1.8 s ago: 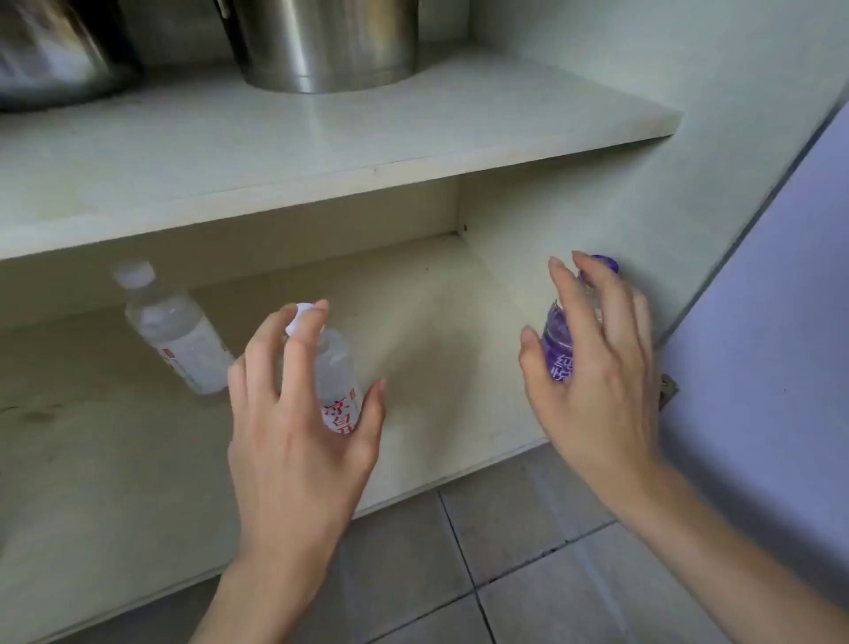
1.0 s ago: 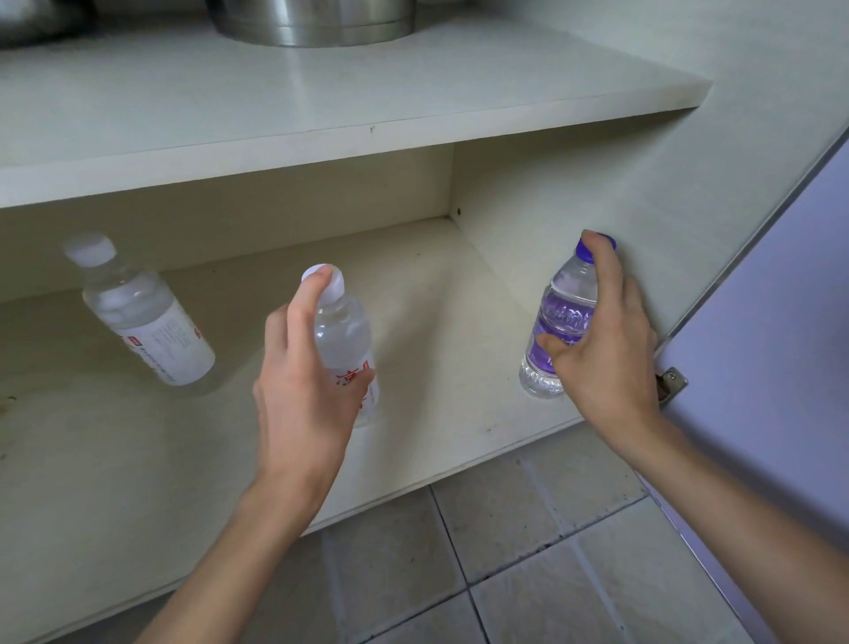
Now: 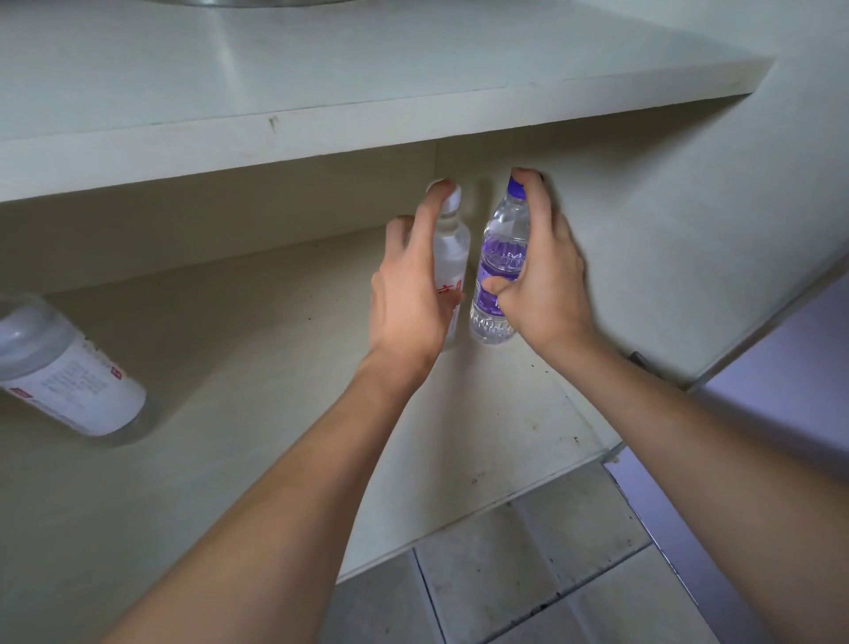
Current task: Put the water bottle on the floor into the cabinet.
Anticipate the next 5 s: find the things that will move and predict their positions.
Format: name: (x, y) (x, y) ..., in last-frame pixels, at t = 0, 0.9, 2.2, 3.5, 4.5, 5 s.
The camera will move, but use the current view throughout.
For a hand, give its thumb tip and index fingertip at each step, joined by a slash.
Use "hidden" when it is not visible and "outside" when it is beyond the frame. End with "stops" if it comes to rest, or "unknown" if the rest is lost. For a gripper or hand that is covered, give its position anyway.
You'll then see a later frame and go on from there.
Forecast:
white-capped bottle with white label: (64, 374) (64, 374) (64, 374) (171, 369) (530, 349) (532, 302)
red-capped bottle with red and white label: hidden outside outside outside (363, 346) (371, 287)
left hand: (448, 293)/(445, 188) (254, 411)/(177, 337) outside outside (368, 409)/(343, 288) (383, 320)/(359, 214)
right hand: (496, 282)/(517, 180) (365, 432)/(381, 346) (20, 420)/outside (143, 411)/(84, 292) (517, 375)/(571, 274) (518, 322)/(570, 225)

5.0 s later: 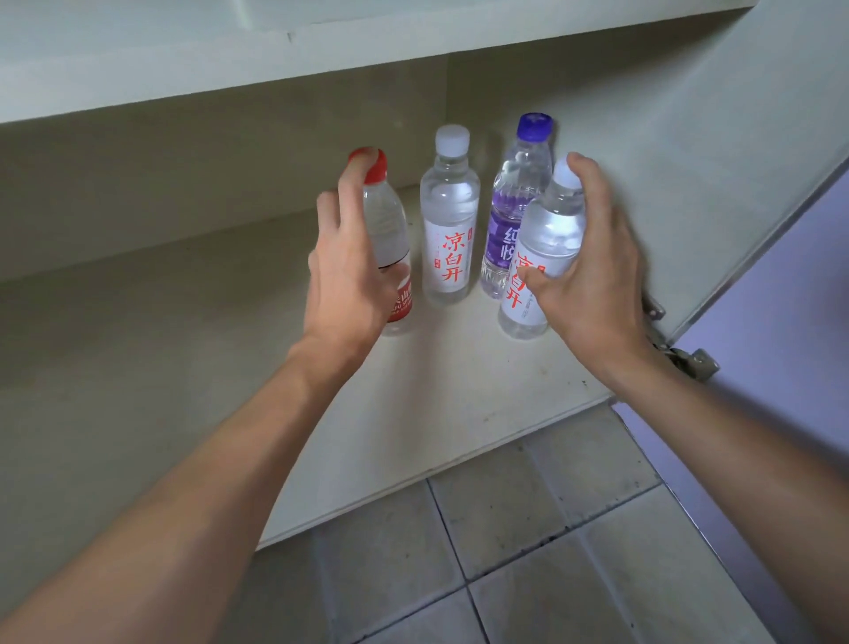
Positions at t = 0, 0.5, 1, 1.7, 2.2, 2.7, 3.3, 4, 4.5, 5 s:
white-capped bottle with white label: (543, 252) (544, 247) (537, 236) stops
red-capped bottle with red and white label: (385, 242) (386, 234) (387, 224) stops
left hand: (397, 269)/(371, 162) (400, 266)/(369, 153) (401, 315)/(351, 197) (355, 616)/(276, 498) outside outside outside outside outside outside
right hand: (527, 267)/(578, 166) (528, 263)/(578, 161) (502, 299)/(556, 194) (409, 596)/(450, 497) outside outside outside outside outside outside

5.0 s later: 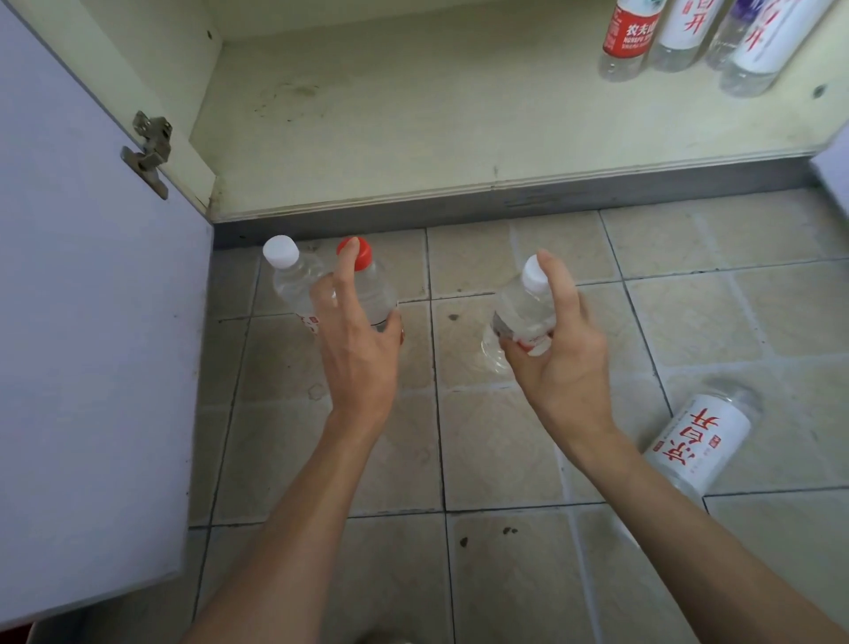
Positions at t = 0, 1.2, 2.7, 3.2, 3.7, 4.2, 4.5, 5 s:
white-capped bottle with orange-red patterned label: (519, 316) (767, 135) (704, 80) (692, 62) (682, 48) stops
red-capped bottle with red and white label: (370, 288) (630, 87) (622, 70) (623, 57) stops
left hand: (399, 313)/(348, 245) (706, 71)/outside (651, 63)/outside (652, 41)/outside (656, 29)/outside (660, 31)/outside (613, 85)/(591, 11) (566, 190)/(529, 134)
right hand: (503, 330)/(550, 258) (813, 107)/outside (728, 70)/outside (724, 45)/outside (730, 19)/outside (712, 22)/outside (662, 106)/(685, 72) (623, 186)/(639, 178)

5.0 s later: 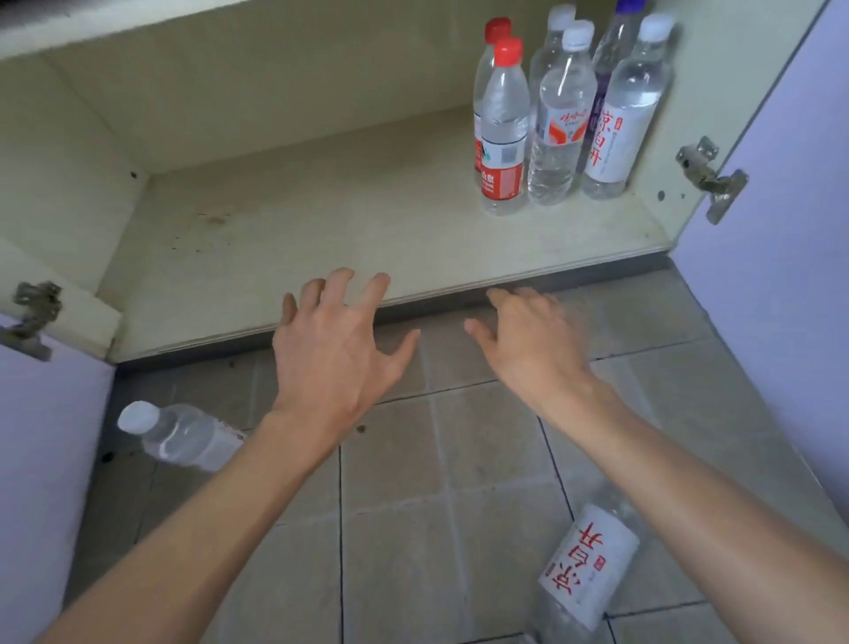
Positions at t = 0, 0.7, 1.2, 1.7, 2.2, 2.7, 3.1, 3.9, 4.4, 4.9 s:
white-capped bottle with white label: (585, 568) (585, 568) (585, 568) (577, 552) (542, 523) (503, 526) (528, 553) (423, 460) (434, 468) (442, 476)
left hand: (413, 327)/(376, 276) (464, 504)/(433, 431) (455, 533)/(419, 454) (449, 525)/(422, 433) (416, 512)/(386, 417) (393, 504)/(357, 412) (380, 503)/(340, 412) (313, 468)/(259, 382) (190, 443)/(120, 380) (211, 450)/(139, 387)
right hand: (472, 314)/(495, 298) (532, 520)/(543, 455) (543, 597)/(552, 530) (570, 632)/(537, 558) (504, 584)/(514, 513) (454, 556)/(489, 483) (444, 562)/(419, 474) (369, 491)/(368, 409) (383, 503)/(385, 419) (386, 513)/(412, 423)

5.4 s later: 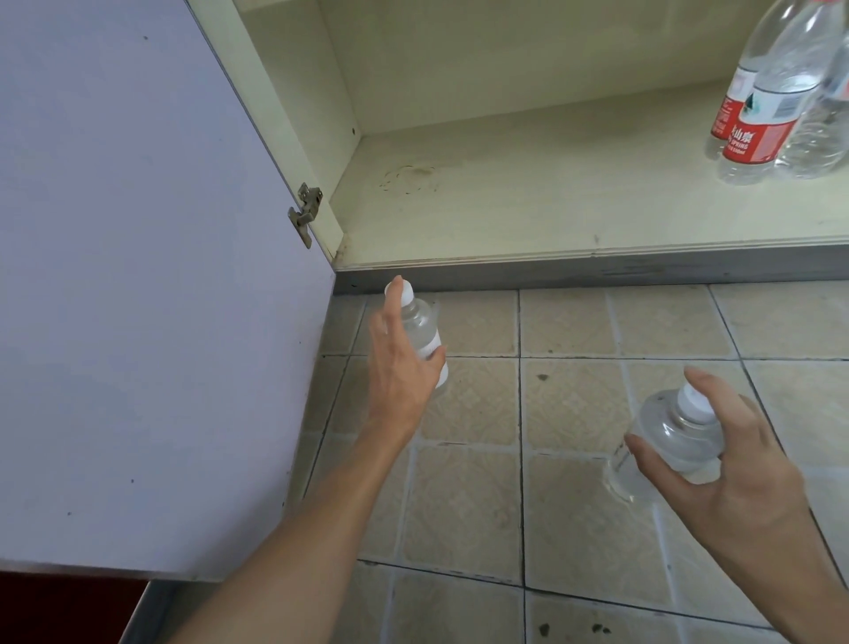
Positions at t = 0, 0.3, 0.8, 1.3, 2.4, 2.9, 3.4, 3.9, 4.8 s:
white-capped bottle with white label: (663, 445) (673, 446) (755, 416) outside (749, 79) (735, 79) (704, 57) (696, 50) (710, 51)
white-capped bottle with white label: (421, 336) (423, 338) (560, 335) (758, 225) (648, 102) (646, 103) (655, 59) (652, 53) (659, 53)
left hand: (442, 353)/(394, 280) (444, 352)/(402, 277) (571, 357)/(552, 259) (754, 260)/(739, 127) (646, 163)/(646, 42) (621, 182)/(642, 48) (624, 131)/outside (620, 116)/(649, 3) (609, 194)/(605, 144)
right hand: (631, 450)/(693, 366) (632, 463)/(701, 373) (687, 422)/(760, 332) outside (682, 151)/(756, 32) (700, 163)/(755, 13) (679, 126)/outside (678, 114)/outside (649, 202)/(664, 136)

